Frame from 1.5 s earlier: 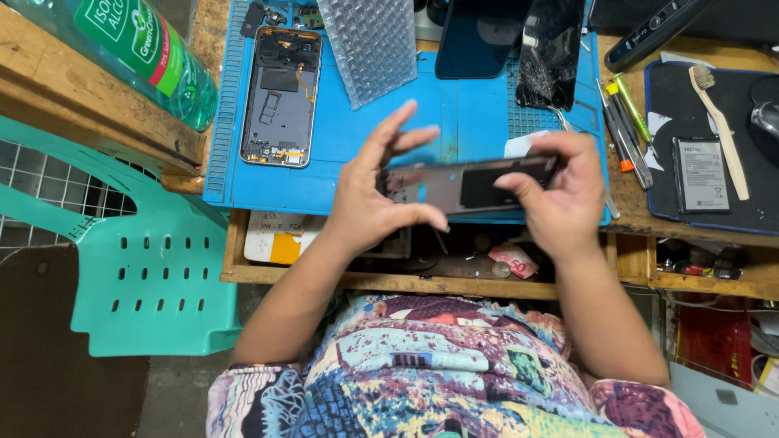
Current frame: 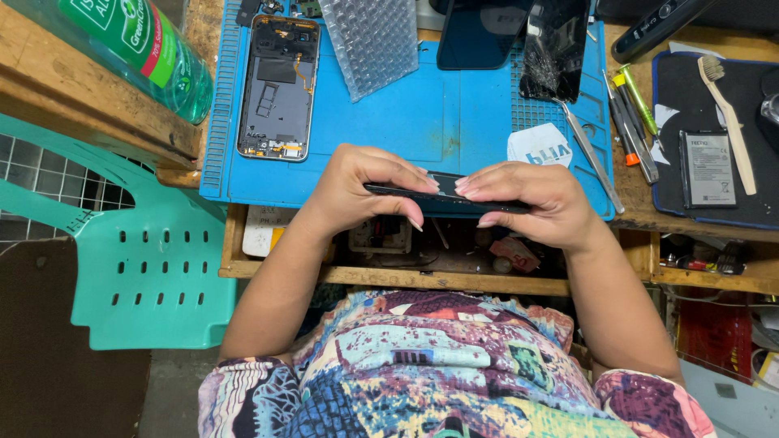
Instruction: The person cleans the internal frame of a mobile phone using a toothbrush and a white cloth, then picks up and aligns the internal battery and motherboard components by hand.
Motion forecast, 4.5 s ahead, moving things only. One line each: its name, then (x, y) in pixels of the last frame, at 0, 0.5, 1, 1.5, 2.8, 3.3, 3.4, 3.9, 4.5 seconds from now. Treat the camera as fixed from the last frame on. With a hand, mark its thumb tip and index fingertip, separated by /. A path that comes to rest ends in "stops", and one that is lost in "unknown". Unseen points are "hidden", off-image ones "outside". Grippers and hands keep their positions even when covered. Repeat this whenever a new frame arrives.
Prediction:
black phone internal frame: (447, 197) (448, 205) (448, 206) (447, 205) (446, 190) (445, 192) (445, 195) (446, 199) (468, 151)
left hand: (420, 221)/(426, 188) (416, 232)/(424, 203) (417, 228)/(423, 203) (419, 229)/(428, 197) (420, 210)/(425, 184) (422, 214)/(426, 185) (419, 217)/(426, 190) (419, 210)/(425, 184) (365, 131)/(360, 130)
right hand: (481, 224)/(473, 198) (474, 236)/(476, 215) (480, 241)/(477, 216) (490, 235)/(484, 213) (499, 201)/(501, 199) (485, 209)/(470, 189) (491, 213)/(471, 197) (478, 226)/(465, 192) (527, 130)/(526, 82)

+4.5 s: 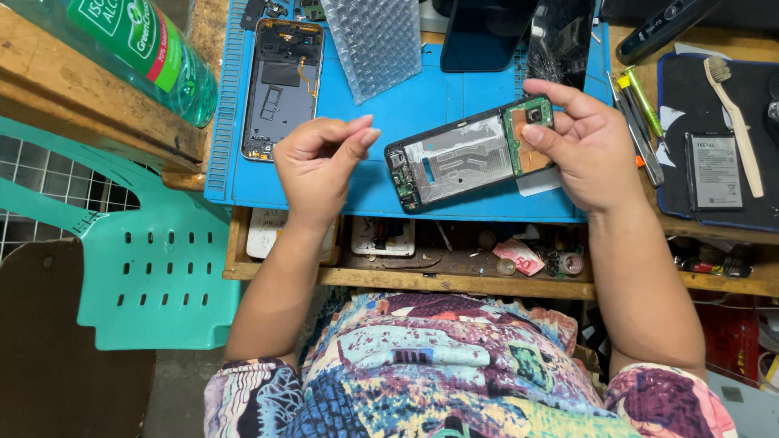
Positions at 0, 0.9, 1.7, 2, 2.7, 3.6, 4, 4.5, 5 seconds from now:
black phone internal frame: (470, 155) (467, 168) (429, 139) (470, 150) (472, 152) (472, 152) (472, 152) (467, 149) (475, 150)
flat metal blade tool: (639, 139) (639, 139) (639, 139) (639, 139) (639, 139) (680, 98) (586, 122) (568, 130) (521, 68)
left hand: (368, 135)/(363, 134) (393, 149)/(394, 140) (435, 140)/(421, 127) (471, 144)/(436, 125) (330, 287)/(357, 285) (338, 322)/(353, 314) (436, 293)/(445, 283) (441, 225)/(454, 176) (471, 229)/(471, 187)
right hand: (529, 134)/(527, 87) (503, 109)/(484, 88) (641, 68)/(635, 77) (688, 105)/(688, 97) (651, 159)/(653, 148) (705, 138)/(685, 120) (596, 159)/(583, 125) (585, 156)/(565, 130) (546, 92)/(521, 65)

